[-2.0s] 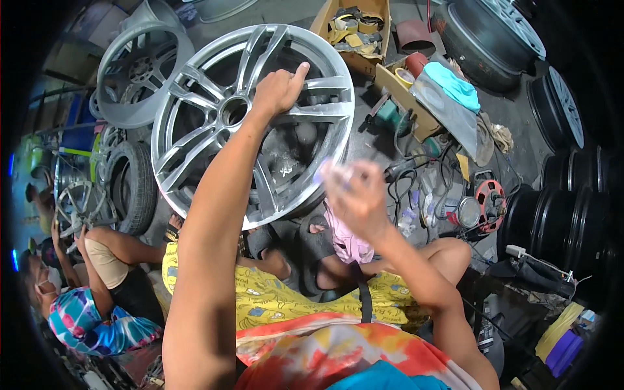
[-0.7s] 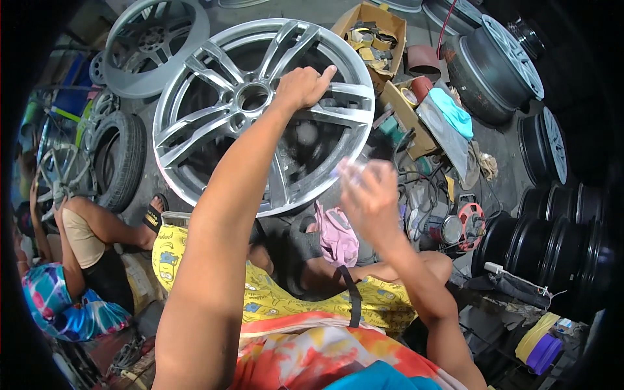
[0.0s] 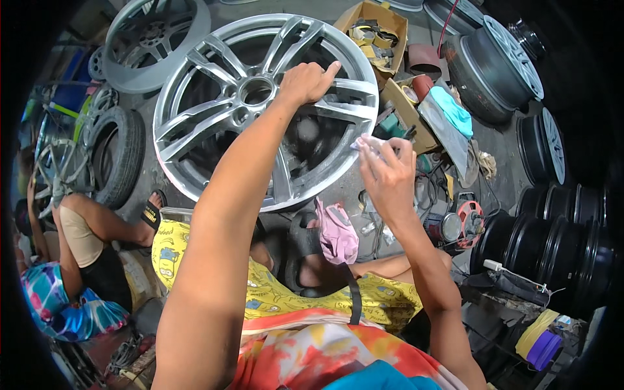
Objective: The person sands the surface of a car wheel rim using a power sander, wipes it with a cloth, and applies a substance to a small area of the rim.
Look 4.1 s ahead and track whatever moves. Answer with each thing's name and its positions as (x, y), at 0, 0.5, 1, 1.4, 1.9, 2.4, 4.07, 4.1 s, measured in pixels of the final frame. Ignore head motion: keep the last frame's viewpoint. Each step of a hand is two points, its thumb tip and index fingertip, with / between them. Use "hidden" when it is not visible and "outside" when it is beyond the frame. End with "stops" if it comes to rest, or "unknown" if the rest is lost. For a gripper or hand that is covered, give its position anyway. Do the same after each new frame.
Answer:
small purple sandpaper piece: (360, 143) (339, 172) (324, 179) (308, 195) (310, 190) (328, 180) (306, 190) (291, 204)
right hand: (358, 167)/(358, 149) (348, 185)/(345, 168) (331, 197)/(330, 175) (319, 206)/(320, 187) (318, 207)/(319, 187) (327, 204)/(324, 183) (312, 203)/(313, 191) (308, 211)/(307, 198)

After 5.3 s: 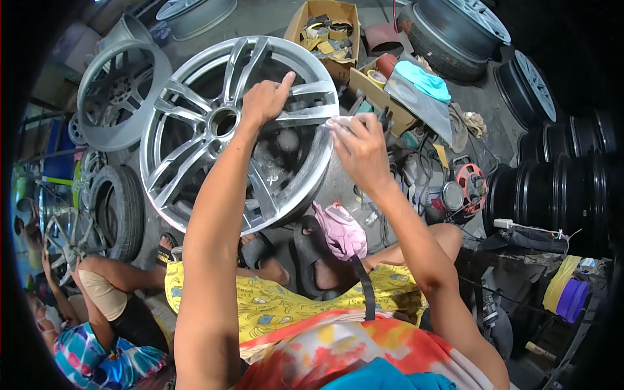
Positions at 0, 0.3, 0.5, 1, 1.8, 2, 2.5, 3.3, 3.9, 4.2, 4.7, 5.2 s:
small purple sandpaper piece: (331, 124) (331, 124) (321, 159) (332, 127) (334, 127) (316, 176) (338, 131) (330, 143) (302, 200) (334, 148) (323, 176) (337, 128)
right hand: (335, 144)/(332, 130) (338, 138)/(333, 126) (330, 160)/(326, 146) (332, 149)/(334, 132) (330, 141)/(331, 130) (317, 180)/(319, 167) (331, 145)/(333, 132) (331, 153)/(327, 141) (309, 206)/(305, 198) (331, 158)/(330, 146) (323, 173)/(324, 160) (335, 143)/(333, 129)

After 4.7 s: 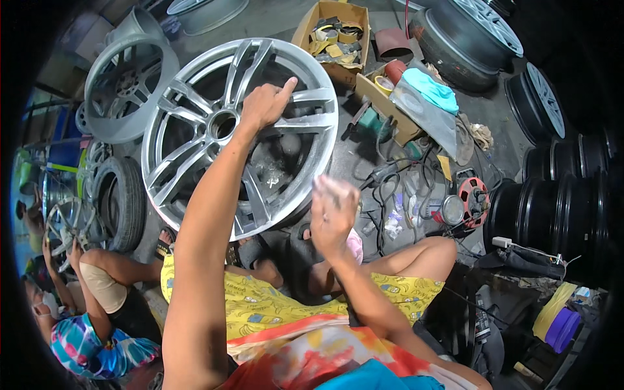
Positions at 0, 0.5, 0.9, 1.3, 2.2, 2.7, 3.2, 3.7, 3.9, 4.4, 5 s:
small purple sandpaper piece: (320, 182) (337, 134) (327, 150) (325, 163) (331, 142) (323, 171) (332, 148) (284, 215) (295, 202) (318, 172) (338, 102)
right hand: (320, 180)/(322, 166) (334, 149)/(333, 135) (332, 164)/(328, 149) (332, 167)/(327, 154) (333, 160)/(330, 145) (330, 175)/(326, 159) (333, 166)/(331, 151) (298, 220)/(293, 208) (300, 213)/(297, 199) (317, 181)/(318, 168) (342, 113)/(339, 104)

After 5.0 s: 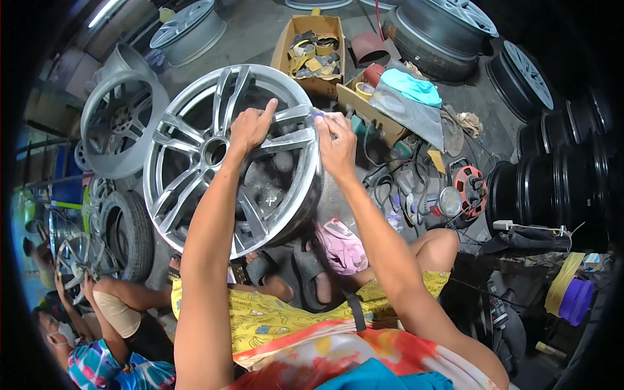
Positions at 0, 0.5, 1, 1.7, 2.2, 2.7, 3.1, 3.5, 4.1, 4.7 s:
small purple sandpaper piece: (317, 115) (324, 219) (352, 229) (371, 202) hidden hidden hidden hidden hidden hidden
pink cloth: (342, 247) (342, 247) (342, 247) (342, 247) (320, 254) (295, 331) (323, 205) (231, 259) (285, 100) (330, 156)
left hand: (275, 99)/(266, 119) (270, 97)/(262, 110) (322, 161)/(305, 129) (348, 171)/(331, 136) (308, 260)/(296, 251) (316, 225)/(315, 207) (274, 182)/(275, 157) (212, 187)/(208, 186) (203, 182)/(201, 180) (251, 190)/(244, 187)
right hand: (322, 125)/(319, 117) (329, 230)/(325, 221) (347, 232)/(354, 221) (354, 225)/(360, 208) (319, 255)/(331, 251) (344, 214)/(337, 190) (364, 122)/(356, 116) (280, 238)/(278, 215) (318, 92)/(332, 82) (339, 165)/(353, 164)

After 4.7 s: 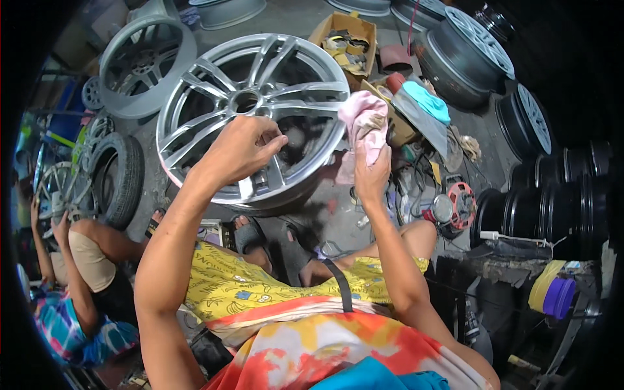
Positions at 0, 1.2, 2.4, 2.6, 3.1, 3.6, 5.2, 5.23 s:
pink cloth: (363, 127) (308, 227) stops
dark sandpaper sheet with yellow backing: (436, 171) (436, 171) (430, 167) (440, 163) (426, 162) (316, 202) (350, 155) (344, 156)
left hand: (284, 138)/(274, 135) (340, 133)/(304, 138) (337, 145)/(310, 146) (343, 130)/(314, 136) (266, 199)/(274, 159) (352, 163)/(350, 171) (309, 96)/(301, 95) (298, 95)/(290, 95)
right hand: (360, 144)/(370, 148) (384, 204)/(389, 200) (420, 173)/(422, 168) (438, 171)/(442, 167) (434, 183)/(438, 179) (382, 184)/(388, 169) (367, 157)/(373, 148) (363, 156)/(369, 145)

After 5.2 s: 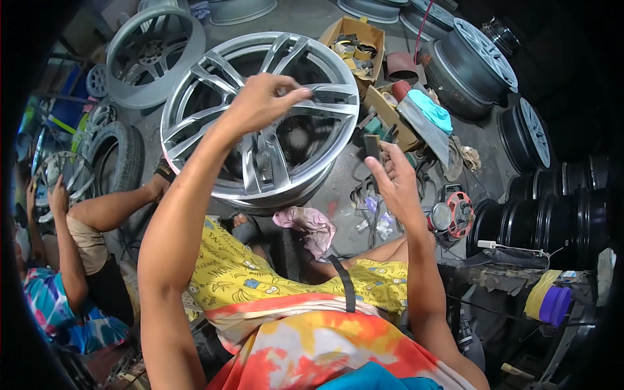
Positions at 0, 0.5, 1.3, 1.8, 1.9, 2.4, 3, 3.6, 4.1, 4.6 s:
dark sandpaper sheet with yellow backing: (372, 147) (339, 159) (349, 138) (329, 163) (348, 134) (320, 168) (287, 201) (303, 189) (326, 162) (350, 142)
left hand: (308, 94)/(299, 93) (292, 103)/(278, 103) (283, 119)/(272, 116) (279, 124)/(268, 119) (279, 124)/(268, 119) (274, 130)/(265, 124) (272, 134)/(261, 127) (271, 133)/(260, 129) (266, 132)/(257, 129) (264, 137)/(255, 135)
right hand: (368, 158)/(374, 148) (338, 166)/(335, 151) (345, 156)/(341, 135) (334, 175)/(326, 157) (345, 155)/(339, 137) (323, 174)/(315, 153) (290, 215)/(295, 175) (313, 187)/(309, 161) (317, 180)/(317, 155) (325, 155)/(338, 131)

